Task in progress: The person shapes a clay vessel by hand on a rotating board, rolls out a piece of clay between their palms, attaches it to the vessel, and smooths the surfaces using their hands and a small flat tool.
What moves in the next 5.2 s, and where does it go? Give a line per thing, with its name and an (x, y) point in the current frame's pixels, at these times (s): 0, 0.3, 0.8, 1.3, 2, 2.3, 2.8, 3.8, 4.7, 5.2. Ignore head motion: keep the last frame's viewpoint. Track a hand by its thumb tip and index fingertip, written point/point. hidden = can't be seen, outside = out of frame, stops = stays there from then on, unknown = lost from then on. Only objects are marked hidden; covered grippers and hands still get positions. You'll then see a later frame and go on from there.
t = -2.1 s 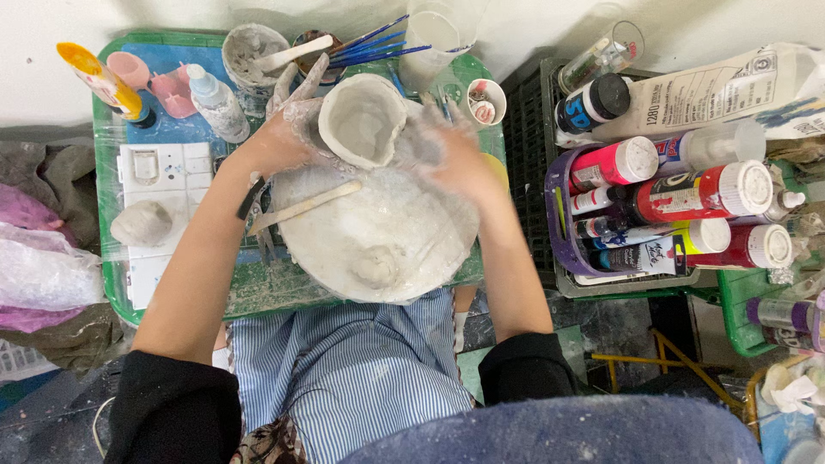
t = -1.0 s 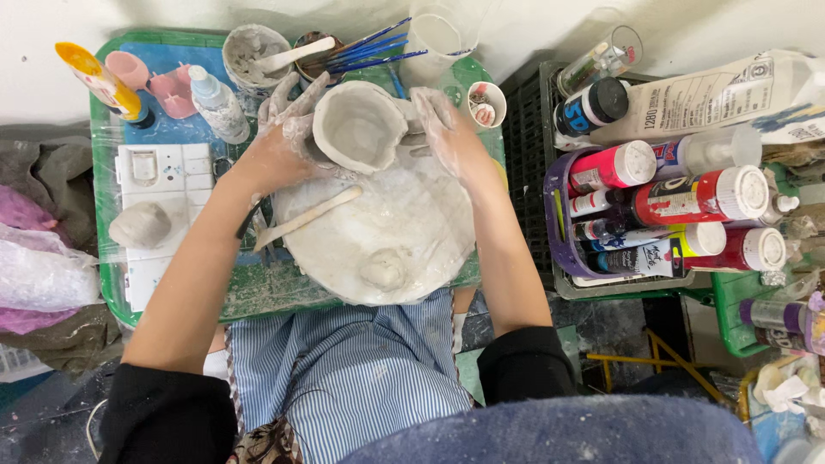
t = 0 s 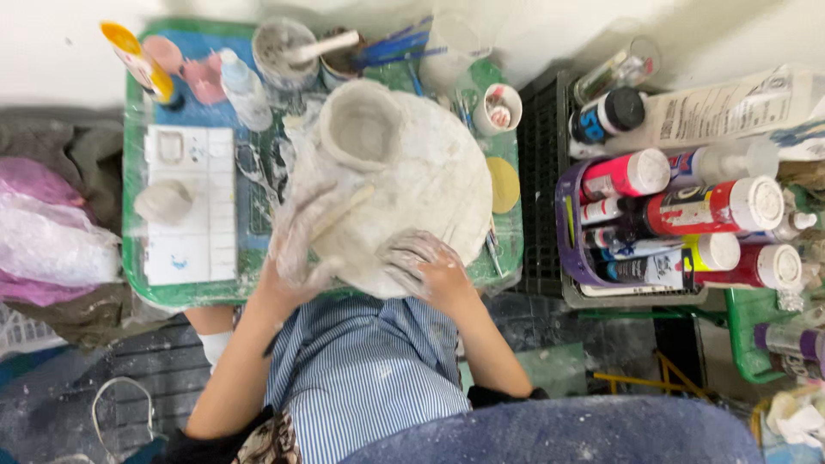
piece of gray clay: (402, 258) (464, 254) (399, 273) (383, 268) (387, 268) (406, 274) (396, 271) (399, 270) (392, 262) (389, 258)
left hand: (350, 258)/(333, 195) (369, 277)/(372, 234) (391, 235)/(422, 228) (345, 243)/(389, 238) (352, 224)/(398, 198) (378, 251)/(404, 210) (382, 254)/(396, 209) (398, 272)/(426, 201) (405, 268)/(428, 209) (360, 194)/(382, 153)
right hand: (387, 275)/(389, 255) (511, 229)/(473, 255) (416, 273)/(415, 229) (385, 285)/(401, 225) (401, 297)/(435, 202) (406, 286)/(438, 184) (408, 270)/(429, 181) (393, 231)/(421, 187) (430, 195)/(484, 134) (397, 233)/(428, 160)

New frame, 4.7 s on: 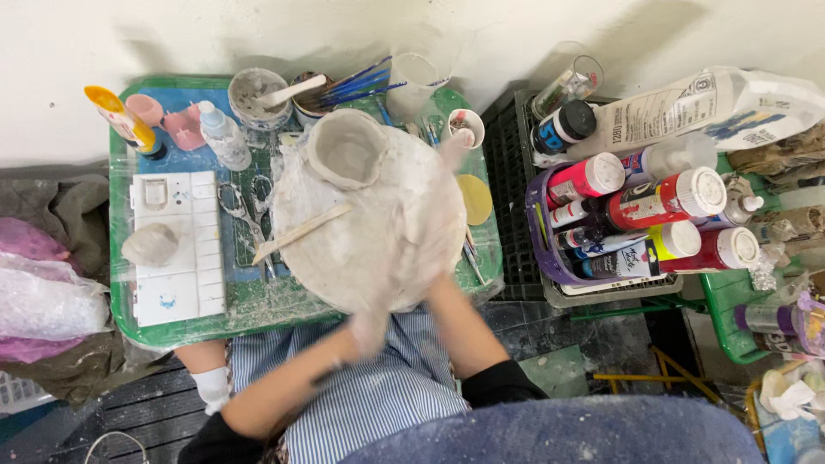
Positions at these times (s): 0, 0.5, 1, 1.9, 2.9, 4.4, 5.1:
piece of gray clay: (375, 272) (372, 267) (419, 262) (384, 287) (404, 263) (364, 247) (386, 262)
left hand: (390, 283)/(408, 226) (343, 217)/(362, 178) (369, 261)/(386, 229) (362, 222)/(399, 208) (395, 274)/(394, 227) (347, 230)/(357, 194) (374, 289)/(367, 260)
right hand: (409, 213)/(453, 154) (380, 250)/(405, 181) (534, 229)/(491, 148) (374, 269)/(393, 210) (410, 232)/(427, 173) (433, 247)/(426, 186) (401, 269)/(409, 238)

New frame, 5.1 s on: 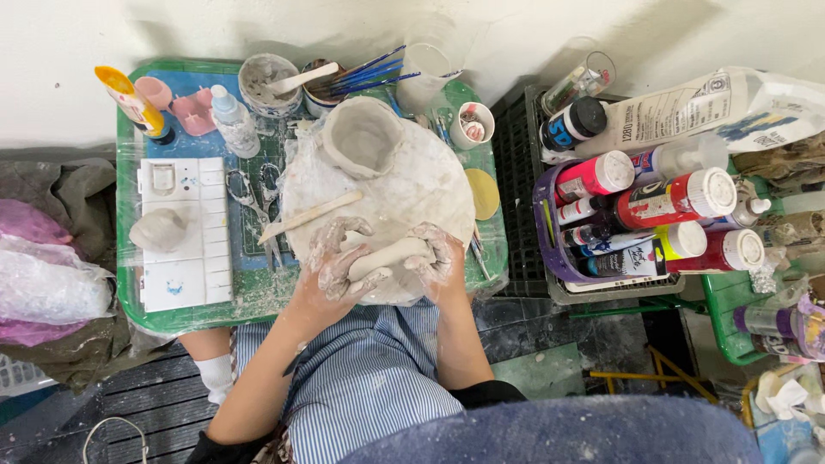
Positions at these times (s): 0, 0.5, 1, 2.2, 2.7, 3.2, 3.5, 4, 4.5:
piece of gray clay: (389, 255) (419, 258) hidden (367, 252) (406, 248) (405, 256) (434, 253) (422, 278) (395, 285)
left hand: (376, 283)/(370, 253) (412, 300)/(384, 217) (464, 283)/(466, 214) (336, 190)/(379, 158) (406, 258)/(409, 228) (404, 275)/(389, 236) (400, 290)/(398, 257) (437, 267)/(421, 185) (372, 231)/(407, 228)
right hand: (404, 263)/(413, 232) (475, 222)/(439, 188) (479, 223)/(487, 174) (382, 238)/(401, 187) (483, 213)/(501, 139) (462, 215)/(435, 222) (490, 208)/(462, 206) (475, 227)/(468, 197) (394, 233)/(376, 224)

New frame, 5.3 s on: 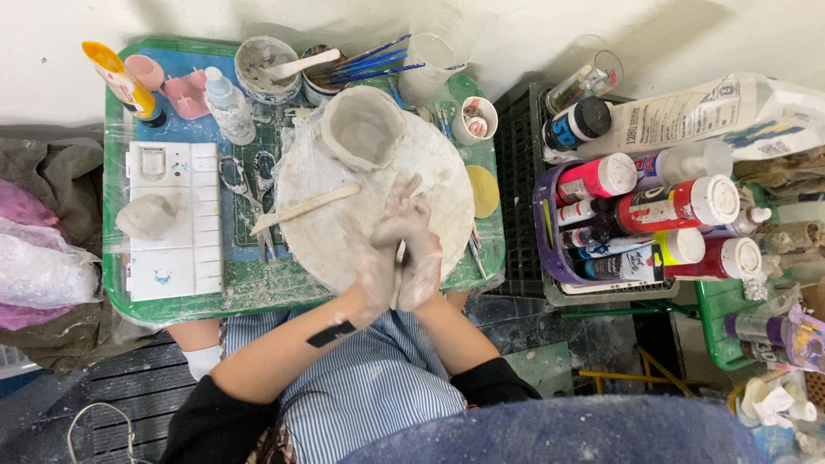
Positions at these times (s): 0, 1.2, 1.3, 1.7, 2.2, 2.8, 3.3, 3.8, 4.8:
piece of gray clay: (400, 253) (437, 233) (450, 244) (430, 265) (421, 272) (424, 270) (415, 259) (405, 245) (400, 242)
left hand: (335, 210)/(409, 181) (402, 271)/(411, 258) (404, 279)/(416, 253) (417, 201)/(433, 166) (430, 240)/(424, 194) (438, 254)/(433, 216) (423, 256)/(417, 222) (423, 250)/(411, 188) (343, 188)/(404, 164)
right hand: (432, 223)/(400, 212) (493, 216)/(468, 190) (532, 207)/(479, 194) (507, 256)/(458, 188) (426, 224)/(430, 171) (431, 229)/(404, 216) (437, 210)/(402, 198) (447, 204)/(398, 200) (434, 223)/(430, 204)

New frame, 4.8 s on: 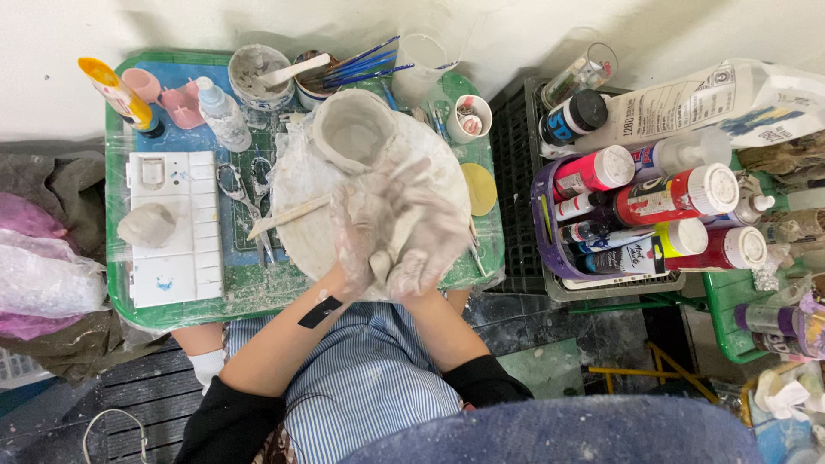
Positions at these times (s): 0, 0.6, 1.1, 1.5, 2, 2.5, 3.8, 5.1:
piece of gray clay: (394, 245) (372, 249) (353, 252) (336, 255) (390, 246) (402, 244) (407, 228) (407, 237)
left hand: (336, 194)/(398, 168) (403, 237)/(411, 192) (359, 254)/(392, 156) (209, 188)/(309, 114) (370, 279)/(373, 237) (381, 270)/(378, 246) (371, 268)/(373, 227) (369, 266)/(365, 240)
right hand: (427, 225)/(424, 207) (406, 224)/(389, 197) (458, 212)/(416, 180) (403, 239)/(394, 202) (405, 243)/(414, 223) (422, 237)/(407, 228) (439, 215)/(451, 175) (402, 244)/(418, 216)

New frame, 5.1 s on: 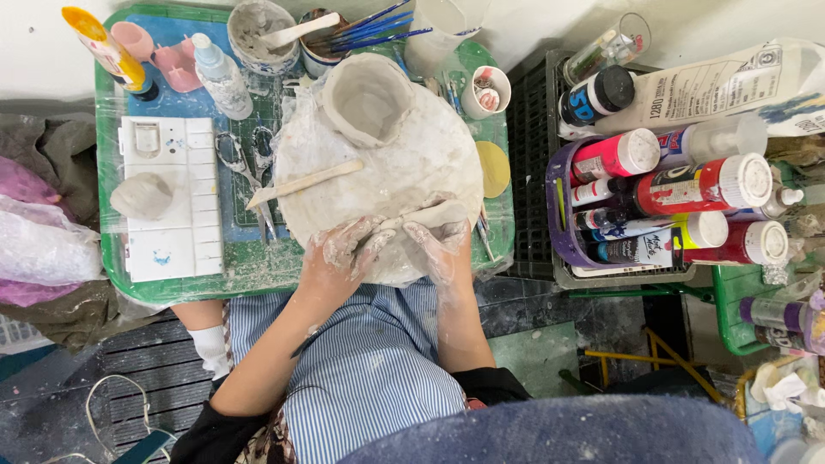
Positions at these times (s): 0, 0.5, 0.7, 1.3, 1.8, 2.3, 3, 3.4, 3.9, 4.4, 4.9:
piece of gray clay: (415, 219) (409, 225) (405, 228) (417, 212) (487, 188) (404, 202) (399, 213) (388, 200) (412, 211) (377, 187) (367, 193)
left hand: (374, 248)/(371, 220) (376, 241)/(375, 220) (377, 251)/(381, 228) (379, 252)/(360, 195) (397, 279)/(393, 225) (376, 258)/(364, 214) (401, 256)/(387, 185) (384, 231)/(382, 177) (387, 245)/(393, 205) (340, 218)/(325, 167) (344, 223)/(317, 155)
right hand: (409, 226)/(427, 197) (413, 225)/(416, 222) (413, 222)/(421, 224) (456, 201)/(448, 193) (498, 167)/(501, 148) (406, 211)/(398, 191) (403, 265)/(412, 213) (385, 280)/(396, 216) (427, 270)/(425, 241) (395, 225)/(390, 188) (365, 218)/(358, 176)

